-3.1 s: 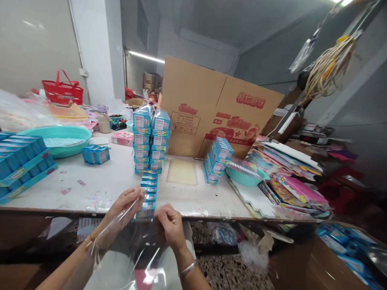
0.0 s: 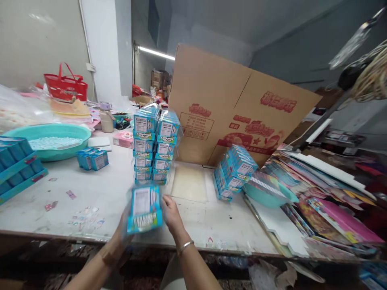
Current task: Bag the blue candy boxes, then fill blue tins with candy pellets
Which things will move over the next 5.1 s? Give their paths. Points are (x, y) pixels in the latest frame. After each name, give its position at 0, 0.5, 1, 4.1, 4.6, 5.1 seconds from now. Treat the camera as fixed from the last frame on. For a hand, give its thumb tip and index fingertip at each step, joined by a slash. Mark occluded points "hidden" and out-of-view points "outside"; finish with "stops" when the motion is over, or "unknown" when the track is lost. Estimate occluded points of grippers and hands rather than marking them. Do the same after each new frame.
tray of blue candy boxes: (145, 209) (160, 216) (162, 224) (264, 137) (259, 142) (260, 141)
clear plastic bag: (145, 209) (160, 223) (161, 223) (266, 135) (259, 142) (260, 141)
right hand: (159, 195)/(155, 196) (174, 188)/(170, 186) (169, 185)/(167, 192) (270, 131)/(254, 129) (263, 136)/(248, 135) (305, 164)/(294, 161)

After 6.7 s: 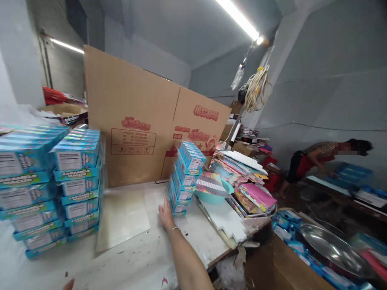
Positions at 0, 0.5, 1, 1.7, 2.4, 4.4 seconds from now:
right hand: (160, 207)/(164, 199) (168, 205)/(172, 197) (17, 289)/(21, 282) outside unknown

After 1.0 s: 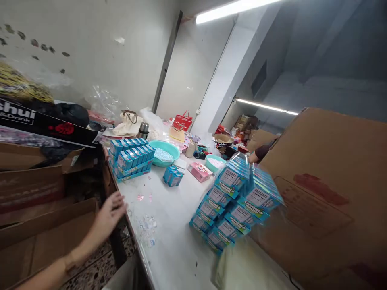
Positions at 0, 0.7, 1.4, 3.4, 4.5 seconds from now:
tray of blue candy boxes: (135, 157) (141, 165) (152, 186) (205, 283) (205, 283)
tray of blue candy boxes: (134, 172) (133, 180) (138, 209) (157, 215) (157, 215)
left hand: (127, 205)/(121, 193) (119, 176)/(122, 179) (146, 185)/(149, 187) unknown
right hand: (194, 239)/(193, 234) (155, 175)/(151, 176) (160, 192)/(155, 185) outside unknown

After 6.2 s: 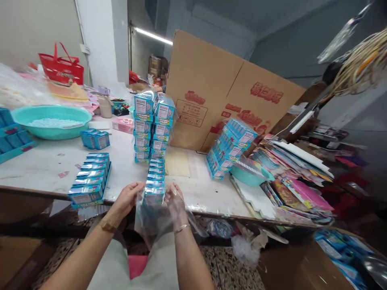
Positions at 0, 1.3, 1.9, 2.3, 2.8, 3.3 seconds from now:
tray of blue candy boxes: (155, 179) (157, 170) (156, 171) (158, 173) (155, 200) (155, 205)
clear plastic bag: (154, 213) (163, 150) (157, 160) (158, 169) (155, 200) (156, 200)
right hand: (169, 186)/(171, 191) (167, 157)/(168, 160) unknown

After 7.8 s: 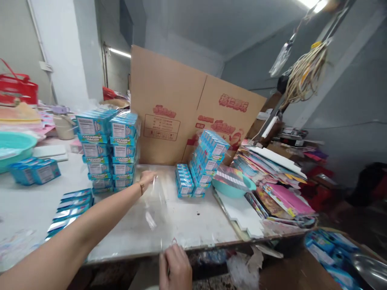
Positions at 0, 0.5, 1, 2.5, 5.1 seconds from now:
tray of blue candy boxes: (71, 209) (71, 209) (71, 209) (71, 209) (80, 213)
clear plastic bag: (157, 217) (145, 248) outside outside (97, 179)
left hand: (160, 172)/(158, 177) (170, 182)/(166, 177) (136, 231)/(133, 232) (97, 217)/(98, 218) (73, 200)/(69, 202)

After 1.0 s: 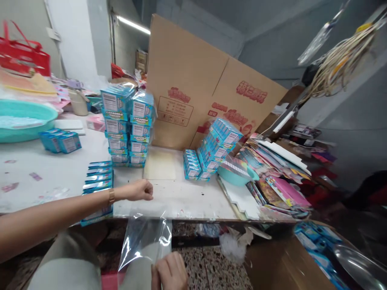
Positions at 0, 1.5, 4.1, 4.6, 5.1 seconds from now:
tray of blue candy boxes: (98, 187) (98, 187) (111, 179) stops
clear plastic bag: (146, 246) (130, 241) (117, 153) (115, 160) (113, 166)
left hand: (152, 199)/(149, 199) (124, 182)/(124, 183) (98, 168)/(95, 169) (100, 174)/(102, 175) (98, 169)/(99, 174)
right hand: (158, 265)/(157, 277) (153, 268)/(151, 286) (121, 163)/(124, 168) unknown

